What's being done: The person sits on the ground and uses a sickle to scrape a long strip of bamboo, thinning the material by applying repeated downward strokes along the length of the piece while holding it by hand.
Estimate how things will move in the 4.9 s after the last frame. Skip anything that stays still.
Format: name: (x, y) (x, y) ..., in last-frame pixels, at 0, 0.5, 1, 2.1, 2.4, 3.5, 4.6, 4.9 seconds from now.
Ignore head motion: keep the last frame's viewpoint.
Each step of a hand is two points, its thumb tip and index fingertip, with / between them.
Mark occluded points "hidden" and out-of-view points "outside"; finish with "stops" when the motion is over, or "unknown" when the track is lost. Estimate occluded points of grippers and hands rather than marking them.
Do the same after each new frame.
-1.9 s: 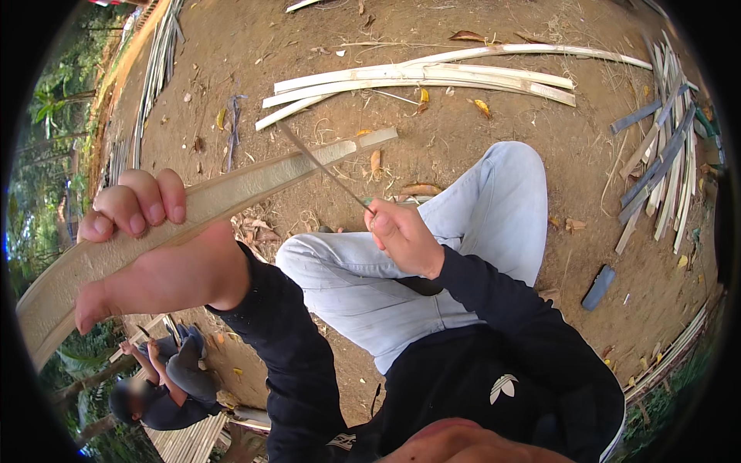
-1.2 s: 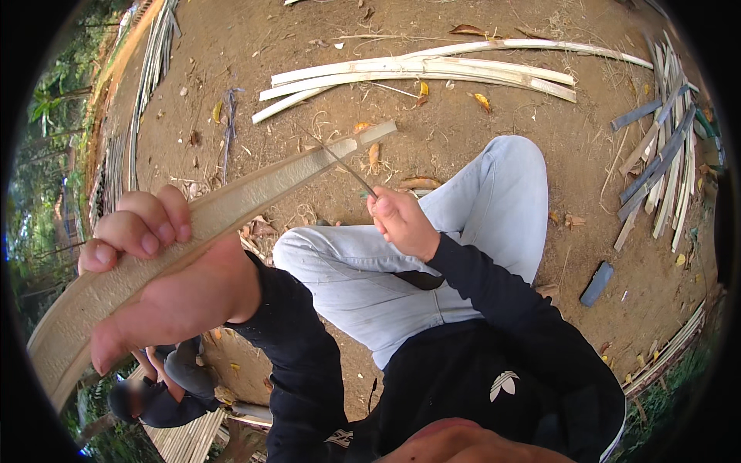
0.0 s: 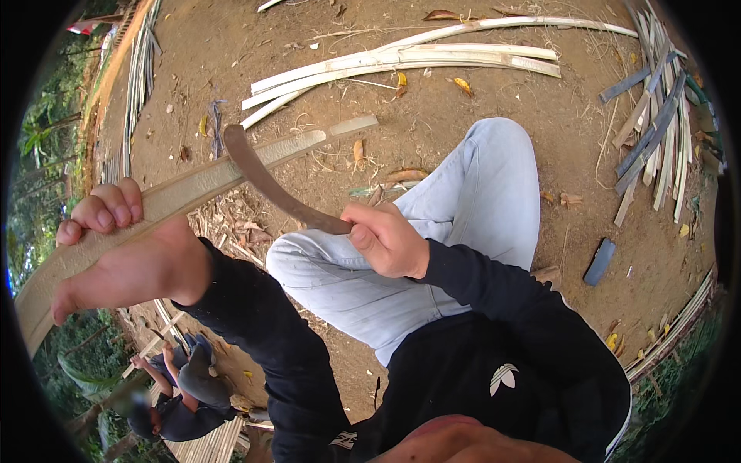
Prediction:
long bamboo strip: (197, 185) (193, 180) (190, 131) (163, 132) (198, 140) (207, 180) stops
sickle with wooden handle: (301, 212) (318, 172) (366, 142) (366, 137) (360, 140) (312, 172) (320, 165) (331, 157)
left hand: (78, 341)/(84, 231) (69, 336)/(74, 224) (34, 276)/(68, 148) unknown
right hand: (353, 222)/(358, 226) (349, 195)/(354, 205) (373, 162)/(375, 181) (371, 160)/(364, 179) (363, 168)/(363, 183) (340, 191)/(345, 207) (342, 182)/(349, 195) (347, 175)/(358, 188)

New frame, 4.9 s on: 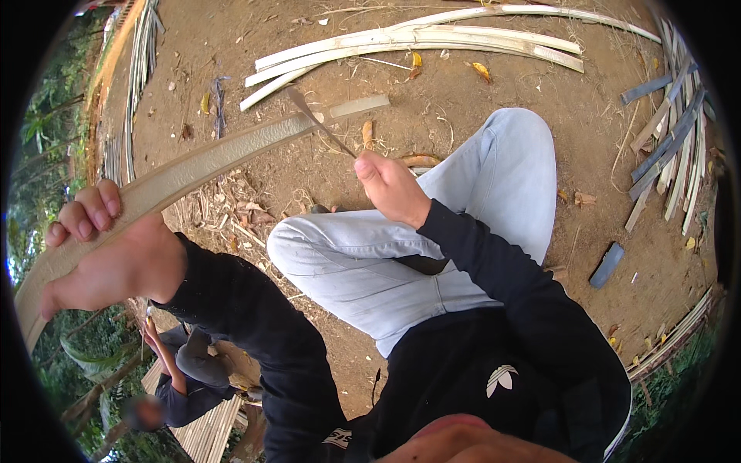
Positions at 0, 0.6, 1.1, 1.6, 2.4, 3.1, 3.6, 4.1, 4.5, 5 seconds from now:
long bamboo strip: (195, 169) (184, 162) (180, 150) (170, 162) (162, 156) (153, 163) (193, 198) (211, 190) (217, 186) (203, 181)
sickle with wooden handle: (336, 140) (337, 139) (348, 125) (352, 129) (360, 122) (320, 147) (317, 179) (331, 157) (317, 181) (315, 164)
left hand: (56, 327)/(68, 237) (46, 315)/(64, 213) (40, 299)/(61, 187) (48, 309)/(64, 199) (42, 300)/(58, 183) unknown
right hand: (353, 161)/(364, 174) (356, 165)/(368, 177) (365, 144)/(376, 165) (365, 147)/(377, 165) (375, 141)/(379, 158) (335, 189)/(337, 191) (356, 212)/(365, 224) (362, 196)/(365, 213) (368, 211)/(370, 222) (355, 181)/(362, 203)

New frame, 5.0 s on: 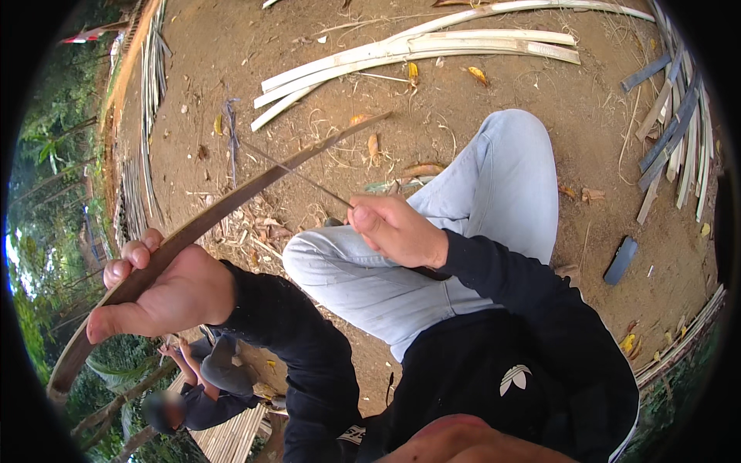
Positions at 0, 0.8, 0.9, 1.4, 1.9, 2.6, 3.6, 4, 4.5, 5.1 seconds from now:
long bamboo strip: (220, 210) (207, 213) (210, 218) (190, 211) (207, 233) (222, 242) (218, 243) (220, 248) (204, 218) (189, 217)
sickle with wooden handle: (321, 188) (313, 191) (337, 169) (330, 168) (325, 184) (327, 182) (314, 199) (334, 180) (333, 173) (360, 149)
left hand: (101, 353)/(124, 277) (100, 336)/(124, 269) (105, 338)/(124, 269) (92, 300)/(112, 264) (114, 339)/(130, 282) (131, 358)/(145, 299) (131, 356)/(143, 301) (139, 363)/(148, 302) (108, 304)/(129, 269) (110, 281)/(128, 251)
right hand: (357, 202)/(368, 221) (347, 214)/(359, 227) (362, 181)/(369, 205) (359, 198)/(365, 212) (341, 199)/(354, 221) (340, 212)/(357, 225) (344, 214)/(367, 232) (354, 197)/(373, 210) (354, 192)/(369, 204) (371, 162)/(383, 172)

